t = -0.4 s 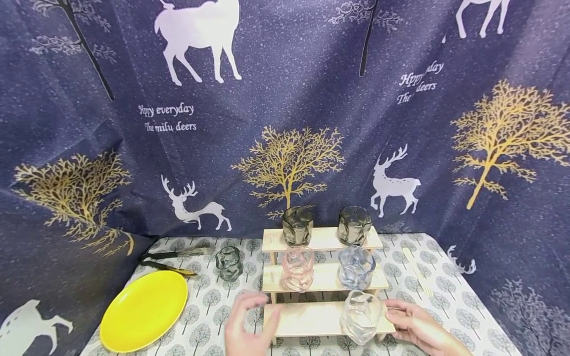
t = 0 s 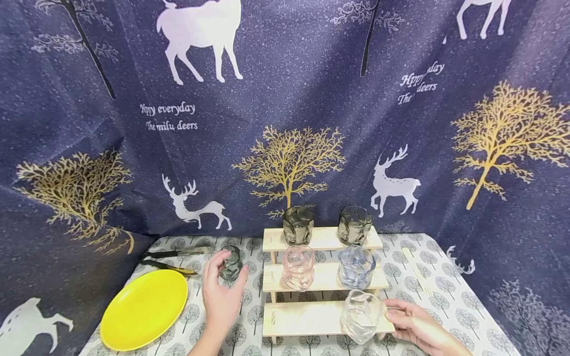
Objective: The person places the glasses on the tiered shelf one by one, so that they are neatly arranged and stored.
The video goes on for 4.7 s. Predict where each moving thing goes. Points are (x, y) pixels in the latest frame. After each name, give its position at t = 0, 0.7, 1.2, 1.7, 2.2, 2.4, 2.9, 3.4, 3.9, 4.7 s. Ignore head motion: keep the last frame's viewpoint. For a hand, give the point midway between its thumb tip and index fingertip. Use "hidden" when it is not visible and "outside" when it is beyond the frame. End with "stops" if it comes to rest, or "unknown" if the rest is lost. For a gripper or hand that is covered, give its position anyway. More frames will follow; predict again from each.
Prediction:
dark gray textured glass: (230, 262) (227, 257) (228, 258) (228, 260) (233, 266) (234, 271) (239, 292) (265, 312) (293, 315) hidden
left hand: (237, 262) (227, 254) (228, 258) (228, 261) (234, 267) (234, 270) (240, 291) (269, 312) (298, 316) unknown

